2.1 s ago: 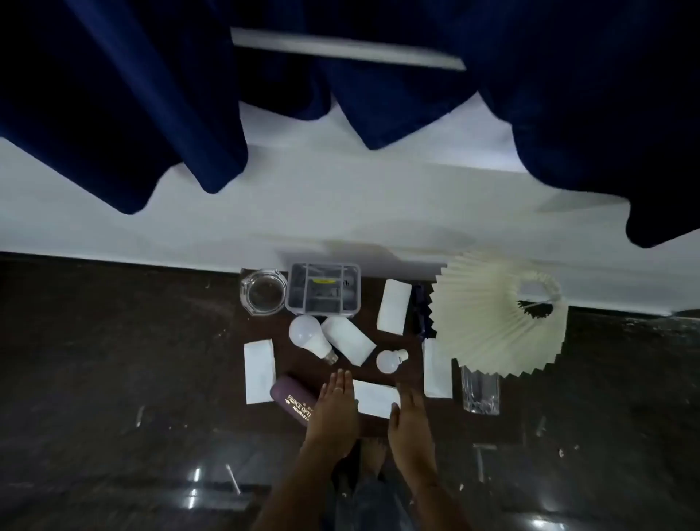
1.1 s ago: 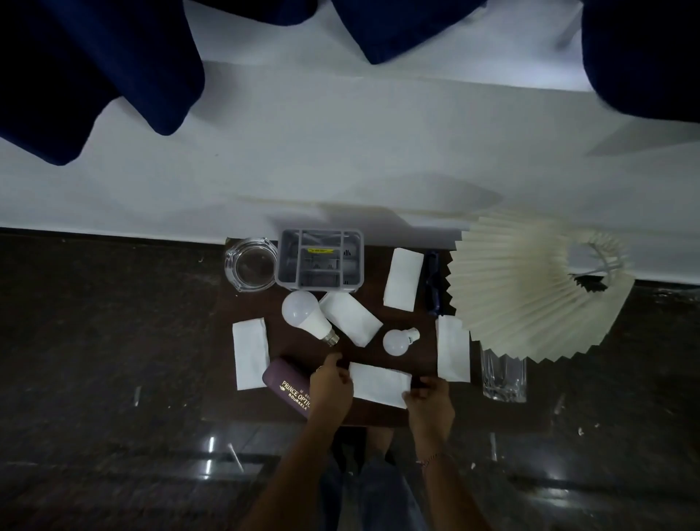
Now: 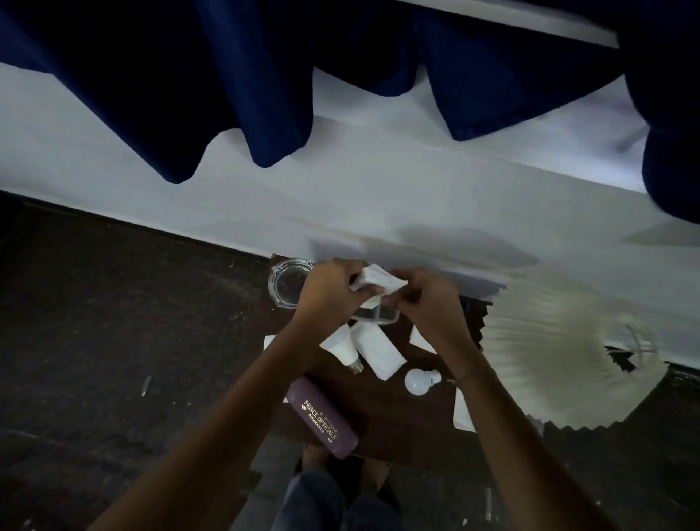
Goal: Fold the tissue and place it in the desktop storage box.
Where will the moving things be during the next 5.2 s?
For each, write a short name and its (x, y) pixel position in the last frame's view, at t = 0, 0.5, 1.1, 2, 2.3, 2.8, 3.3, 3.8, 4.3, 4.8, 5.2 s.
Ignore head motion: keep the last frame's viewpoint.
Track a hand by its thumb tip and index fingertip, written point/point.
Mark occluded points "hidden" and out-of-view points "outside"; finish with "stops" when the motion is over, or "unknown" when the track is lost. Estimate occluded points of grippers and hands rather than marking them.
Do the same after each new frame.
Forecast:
white folded tissue: (378, 284) (373, 251) (362, 264) stops
white folded tissue: (269, 342) (269, 342) (269, 342) (269, 342) (264, 365) (258, 354) (291, 328) (333, 286) (336, 279) (338, 290) (338, 290)
left hand: (379, 286)/(365, 281) (356, 252)/(352, 255) (334, 260)/(343, 252) (247, 353)/(248, 348) (261, 354)/(251, 342) (264, 344)/(251, 328) (288, 311)/(283, 316) (314, 260)/(332, 277) (305, 240)/(331, 252) (274, 275)/(306, 279) (331, 345)/(351, 345)
right hand: (382, 297)/(387, 275) (386, 254)/(390, 261) (386, 273)/(377, 276) (297, 341)/(301, 338) (286, 347)/(295, 336) (267, 339)/(282, 321) (317, 319)/(324, 298) (372, 255)/(334, 270) (375, 244)/(329, 258) (403, 264)/(363, 268) (448, 305)/(412, 309)

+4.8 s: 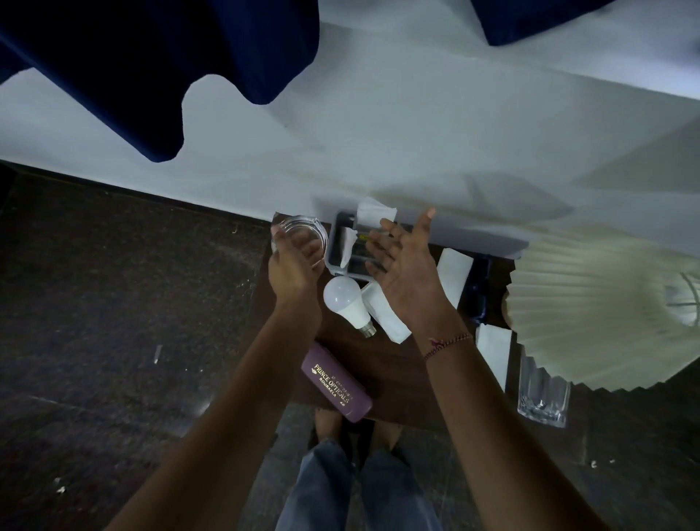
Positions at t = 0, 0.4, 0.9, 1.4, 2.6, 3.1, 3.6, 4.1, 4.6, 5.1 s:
white folded tissue: (385, 313) (385, 313) (385, 313) (388, 310) (433, 251) (417, 239) (406, 258) stops
white folded tissue: (454, 275) (454, 275) (454, 275) (454, 275) (454, 275) (454, 275) (454, 275) (454, 275) (433, 282) (432, 281)
left hand: (276, 229)/(313, 235) (341, 306)/(364, 306) (383, 324)/(397, 325) (384, 318)/(395, 320) (431, 246)/(428, 247) (413, 234)/(438, 244) (386, 260)/(399, 255) (437, 304)/(442, 309) (437, 297)/(437, 298) (432, 291)/(436, 296)
right hand: (423, 212)/(376, 221) (473, 260)/(432, 265) (425, 303)/(411, 292) (404, 315)/(410, 292) (421, 249)/(438, 228) (419, 242)/(430, 227) (461, 255)/(458, 248) (447, 286)/(439, 286) (441, 296)/(434, 291) (436, 297)/(432, 290)

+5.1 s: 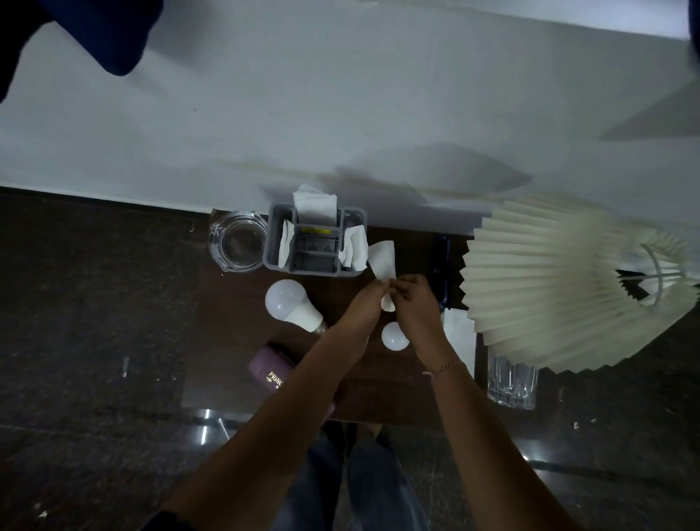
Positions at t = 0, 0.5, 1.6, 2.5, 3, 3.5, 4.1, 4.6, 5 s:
white folded tissue: (384, 272) (346, 324) (285, 224) (300, 225) (305, 235) (306, 238) (309, 246) stops
white folded tissue: (460, 338) (460, 338) (460, 338) (460, 338) (460, 338) (460, 338) (460, 338) (462, 345) (441, 367)
left hand: (385, 282)/(393, 286) (364, 317)/(366, 309) (279, 245)/(277, 217) (290, 239)/(295, 215) (284, 248)/(305, 223) (286, 245)/(299, 217) (300, 293)/(309, 258) (434, 383)/(440, 352) (416, 377)/(424, 363)
right hand: (393, 287)/(391, 278) (368, 318)/(361, 311) (315, 222)/(322, 201) (324, 219)/(324, 203) (325, 239)/(325, 222) (324, 241)/(321, 234) (388, 286)/(386, 267) (453, 369)/(450, 340) (443, 397)/(429, 375)

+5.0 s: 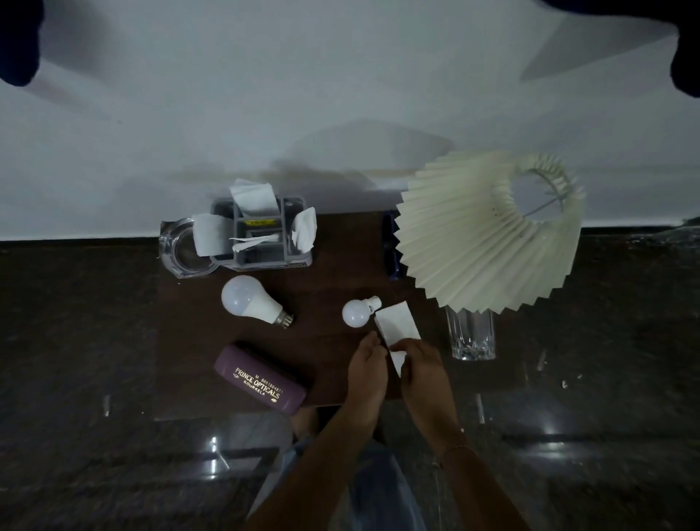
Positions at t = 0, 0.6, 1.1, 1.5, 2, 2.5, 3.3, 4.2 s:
white folded tissue: (399, 333) (384, 350) (262, 267) (224, 249) (245, 245) (262, 258) (267, 263) (259, 265)
left hand: (379, 348)/(386, 334) (380, 355)/(370, 330) (271, 282)/(266, 283) (221, 272)/(219, 264) (229, 256)/(229, 243) (232, 262)/(238, 240) (243, 264)/(253, 241) (240, 322)/(253, 299)
right hand: (407, 363)/(392, 345) (401, 389)/(384, 356) (298, 286)/(278, 271) (260, 206)/(263, 223) (259, 192)/(247, 199) (263, 205)/(253, 209) (298, 225)/(299, 199) (313, 319)/(302, 311)

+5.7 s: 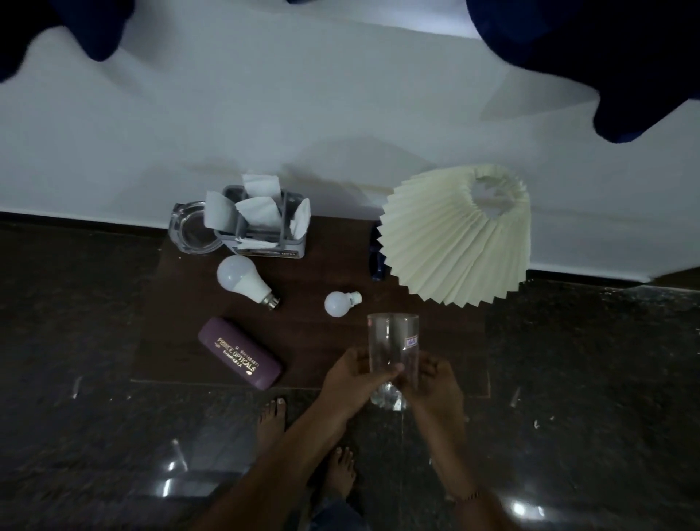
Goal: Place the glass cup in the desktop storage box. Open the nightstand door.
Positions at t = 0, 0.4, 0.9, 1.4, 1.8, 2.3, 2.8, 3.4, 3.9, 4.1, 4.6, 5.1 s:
clear drinking glass: (393, 359) (225, 310) (150, 202) (174, 194) (181, 204) (190, 213) stops
dark wooden nightstand door: hidden hidden hidden hidden hidden hidden hidden hidden (224, 400) (226, 392) (232, 392) (231, 413)
dark wooden nightstand door: hidden hidden hidden hidden hidden hidden hidden hidden hidden (398, 402) (397, 402) (406, 430)
left hand: (402, 369)/(387, 361) (241, 324)/(214, 300) (151, 240)/(140, 195) (155, 182)/(155, 189) (158, 201)/(157, 201) (162, 209)/(160, 206) (169, 212)/(163, 212) (257, 347)/(268, 357) (286, 409)/(298, 415) (296, 390)/(299, 390) (297, 384)/(287, 381) (283, 437)/(275, 439)
right hand: (388, 372)/(410, 356) (240, 337)/(235, 309) (156, 175)/(167, 185) (185, 175)/(183, 169) (189, 189)/(189, 180) (199, 193)/(207, 192) (205, 170)/(207, 179) (308, 324)/(297, 327) (345, 394)/(347, 399) (336, 384)/(356, 382) (338, 393)/(361, 391) (355, 450)/(370, 441)

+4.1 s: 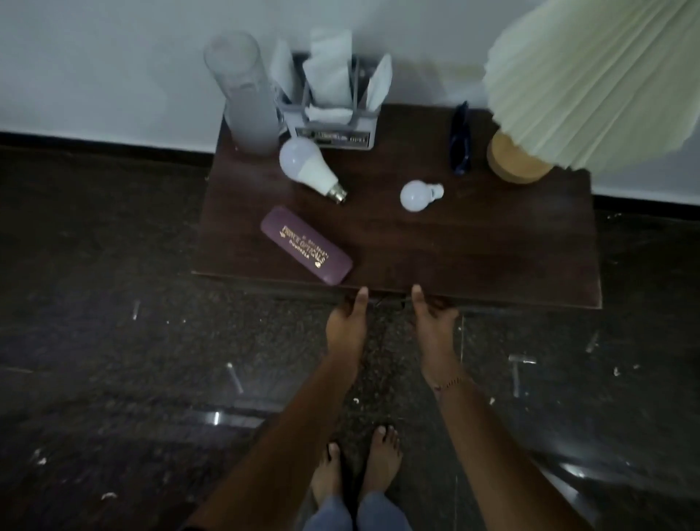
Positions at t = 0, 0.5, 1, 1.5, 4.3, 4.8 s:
dark wooden nightstand door: (290, 290) (294, 295) (293, 318) (256, 358) hidden (223, 392)
dark wooden nightstand door: (487, 308) (482, 312) (490, 345) (519, 387) hidden (527, 450)
left hand: (367, 290)/(367, 297) (367, 287)/(351, 292) (350, 344)/(339, 350) (274, 419)/(264, 421) unknown
right hand: (412, 286)/(432, 291) (413, 298)/(434, 305) (429, 365)/(444, 358) (511, 457)/(528, 436) unknown

